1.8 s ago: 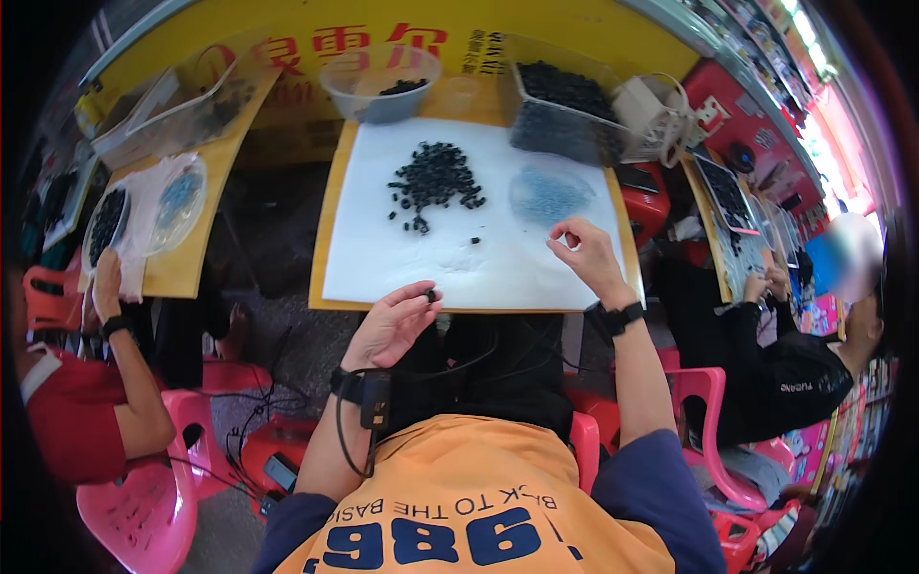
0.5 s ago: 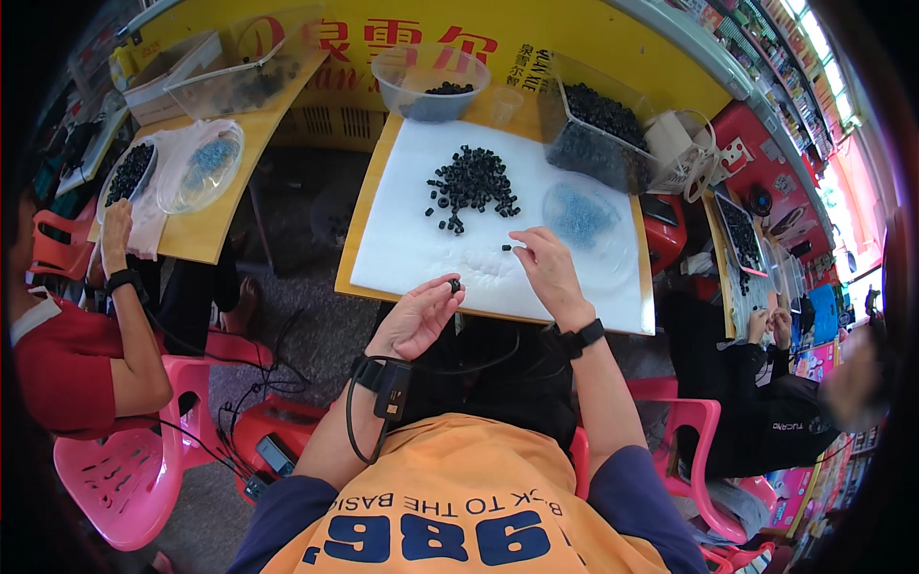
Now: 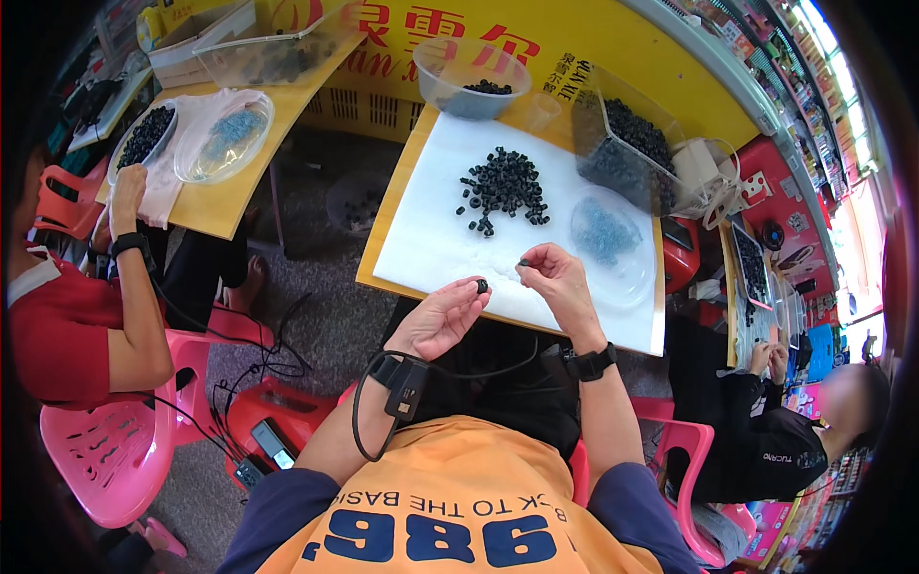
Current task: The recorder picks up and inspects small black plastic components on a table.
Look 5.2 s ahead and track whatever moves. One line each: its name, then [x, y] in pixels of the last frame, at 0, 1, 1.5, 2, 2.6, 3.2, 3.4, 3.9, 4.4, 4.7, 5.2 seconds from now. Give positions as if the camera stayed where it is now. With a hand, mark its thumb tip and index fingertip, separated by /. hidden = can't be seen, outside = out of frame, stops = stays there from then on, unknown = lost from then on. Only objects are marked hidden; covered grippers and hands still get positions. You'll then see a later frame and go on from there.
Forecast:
small black plastic cap: [482, 286] [484, 286] [490, 291] [487, 292] [483, 287] [484, 288] [487, 298] [495, 314] [494, 310] [508, 287] [472, 304]
left hand: [469, 283]/[476, 278] [472, 284]/[479, 277] [477, 290]/[486, 281] [475, 287]/[485, 276] [472, 283]/[479, 274] [471, 281]/[482, 277] [474, 288]/[485, 287] [480, 304]/[490, 310] [483, 299]/[494, 306] [484, 295]/[492, 295] [503, 321]/[505, 292]
right hand: [519, 269]/[522, 263] [533, 260]/[530, 250] [501, 290]/[499, 281] [494, 299]/[495, 292] [489, 296]/[493, 286] [489, 299]/[496, 288] [490, 306]/[491, 281] [491, 330]/[482, 300] [491, 322]/[479, 293] [500, 304]/[491, 284] [469, 313]/[461, 303]

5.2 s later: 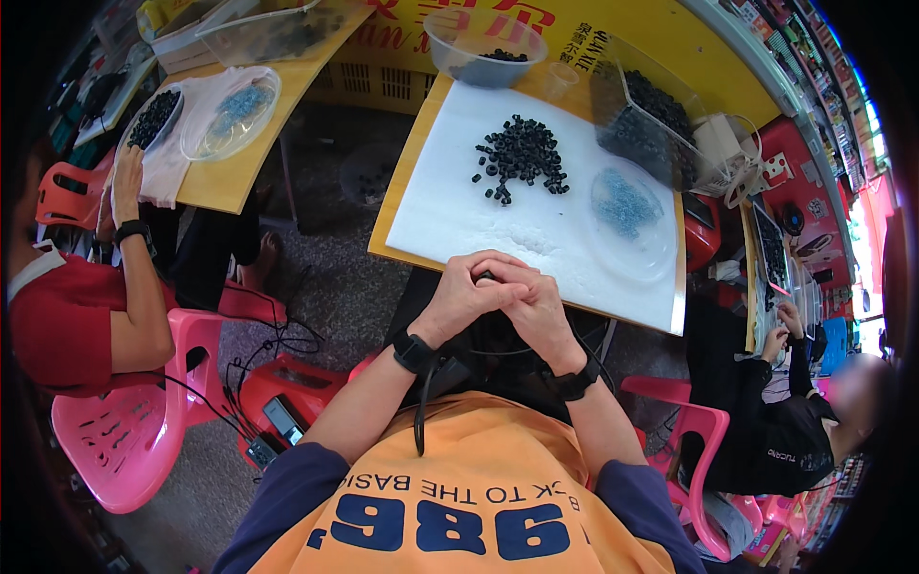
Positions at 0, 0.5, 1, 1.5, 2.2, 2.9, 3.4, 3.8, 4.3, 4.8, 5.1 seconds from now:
small black plastic cap: [487, 276] [518, 250] [493, 251] [493, 255] [493, 255] [502, 274] [500, 271] [495, 262] hidden hidden hidden
left hand: [520, 293]/[522, 263] [475, 242]/[493, 249] [475, 248]/[485, 249] [482, 254]/[490, 252] [482, 250]/[490, 249] [491, 269]/[500, 270] [488, 263]/[498, 266] [494, 267]/[491, 257] [487, 280]/[483, 259] [487, 301]/[479, 273] [492, 287]/[490, 278]
right hand: [484, 284]/[476, 274] [520, 240]/[502, 237] [498, 256]/[488, 235] [500, 262]/[495, 248] [502, 262]/[502, 260] [504, 285]/[488, 263] [501, 282]/[490, 258] [501, 269]/[494, 230] [435, 263]/[415, 224] [433, 270]/[404, 242] [459, 232]/[437, 208]

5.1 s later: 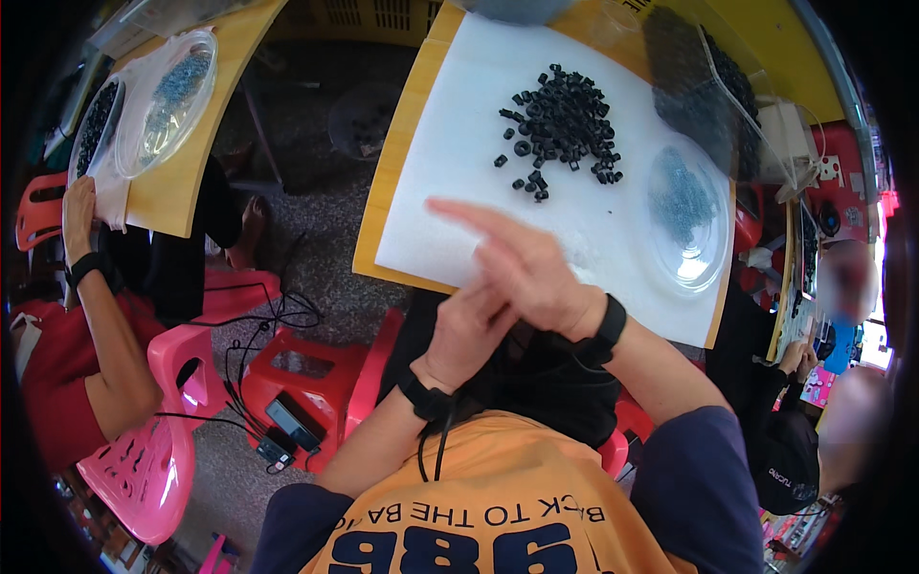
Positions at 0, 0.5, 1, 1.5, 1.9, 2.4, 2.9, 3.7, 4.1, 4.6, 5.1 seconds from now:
small black plastic cap: hidden hidden hidden hidden [521, 139] [507, 281] [493, 278] [530, 292] [531, 289] [525, 275] [514, 262]
left hand: [513, 301]/[511, 290] [527, 317]/[532, 327] [512, 274]/[538, 277] [498, 257]/[531, 258] [495, 250]/[528, 250] [483, 256]/[500, 252] [485, 272]/[497, 257] [520, 293]/[533, 270] [522, 288]/[534, 267] [506, 269]/[519, 250] [497, 261]/[506, 244]
right hand: [475, 259]/[442, 218] [529, 344]/[528, 318] [767, 115]/[773, 101] [572, 149]/[569, 138] [525, 149]/[521, 136] [522, 302]/[517, 268] [680, 248]/[681, 239] [550, 311]/[550, 296] [544, 305]/[549, 295] [533, 300]/[543, 263] [540, 195]/[539, 181]

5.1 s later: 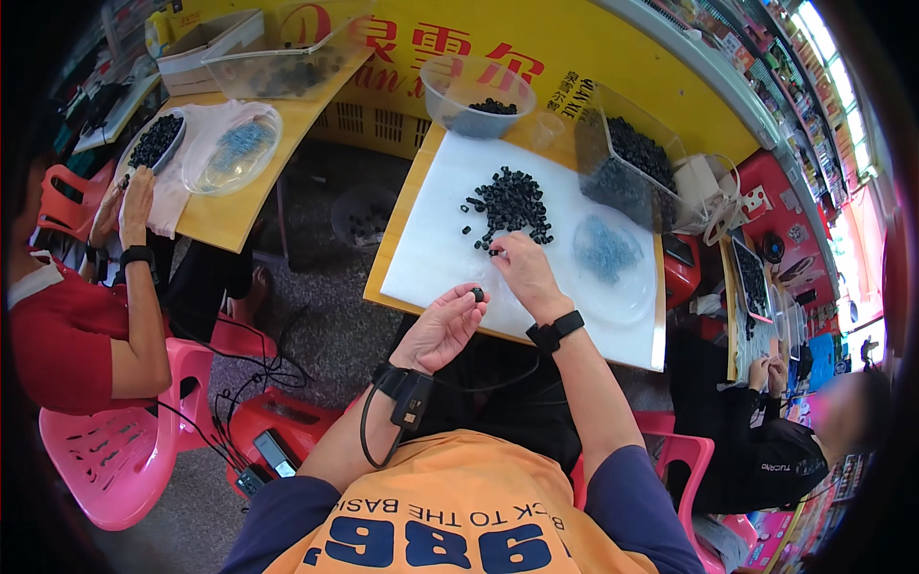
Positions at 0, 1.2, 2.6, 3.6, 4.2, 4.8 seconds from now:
small black plastic cap: [478, 294] [489, 299] [493, 320] [480, 301] stops
small black plastic insert: [492, 253] hidden hidden hidden hidden [499, 301]
left hand: [466, 292]/[472, 284] [478, 297]/[487, 285] [478, 311]/[492, 312] [479, 305]/[478, 296] [472, 300]/[477, 310] [473, 300]/[485, 308]
right hand: [496, 256]/[496, 247] [497, 304]/[499, 294] [486, 333]/[484, 306] [486, 313]/[485, 291] [491, 311]/[487, 298] [500, 308]/[498, 292]

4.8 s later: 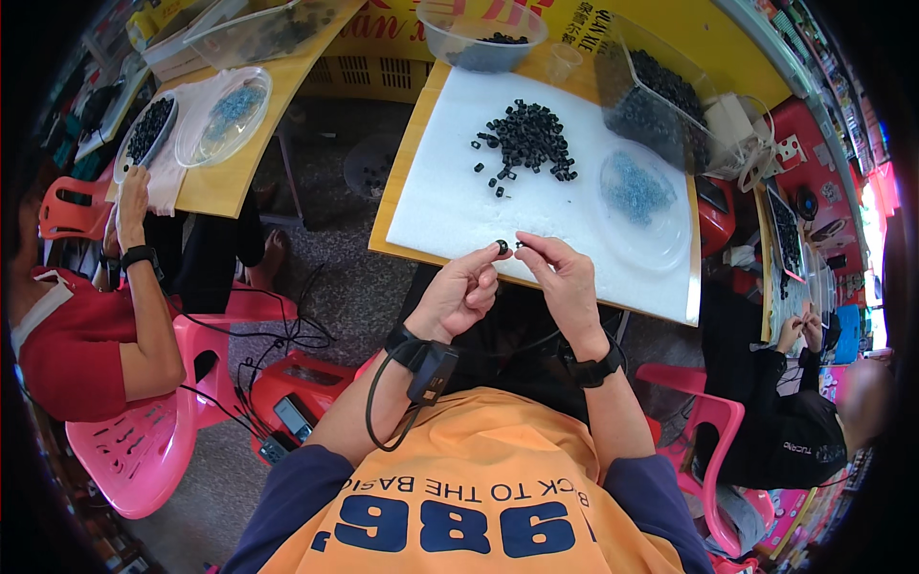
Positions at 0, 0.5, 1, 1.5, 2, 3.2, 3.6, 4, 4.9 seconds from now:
small black plastic cap: [503, 247] [503, 247] [509, 254] [521, 270] [515, 268] hidden hidden hidden hidden
left hand: [489, 245]/[503, 253] [488, 242]/[501, 252] [500, 250]/[509, 257] [507, 265]/[512, 276] [503, 261]/[507, 274] [502, 284]/[496, 260] [505, 291]/[500, 265] [513, 274]/[516, 272] [474, 232]/[504, 233]
right hand: [519, 253]/[516, 235] [515, 256]/[516, 247] [517, 263]/[521, 255] [515, 283]/[507, 254] [509, 282]/[505, 255] [440, 282]/[415, 236] [441, 280]/[411, 247] [474, 223]/[451, 209] [671, 92]/[689, 70]

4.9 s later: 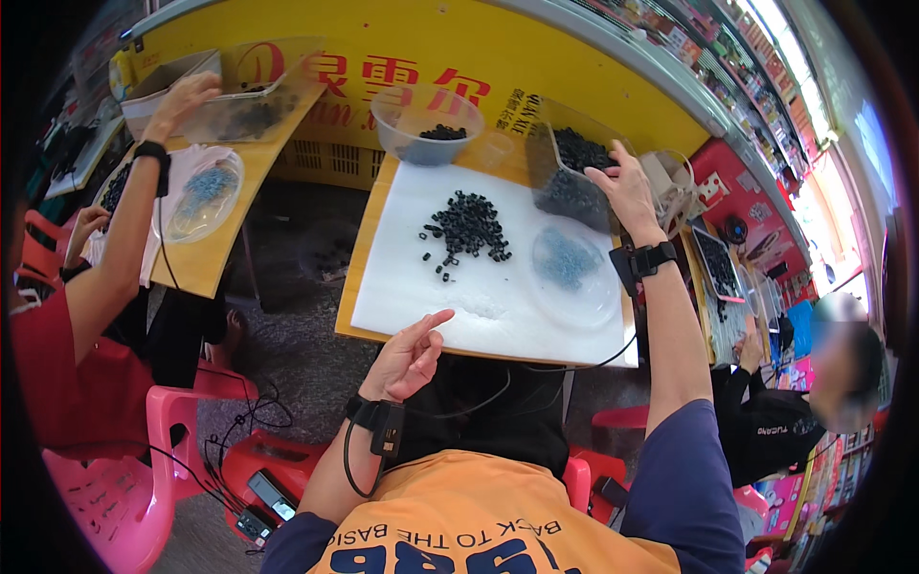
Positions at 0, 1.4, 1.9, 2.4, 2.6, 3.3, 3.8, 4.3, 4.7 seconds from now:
small black plastic cap: hidden [443, 325] [450, 337] stops
left hand: [425, 313]/[450, 312] [437, 324]/[444, 316] [443, 333]/[452, 329] stops
right hand: [588, 170]/[603, 147] [504, 310]/[501, 303] [567, 291]/[573, 288] [591, 290]/[591, 288] [591, 294]/[593, 292] [585, 302]/[588, 295] [560, 305]/[563, 305] [557, 285]/[556, 280] [602, 293]/[600, 287]

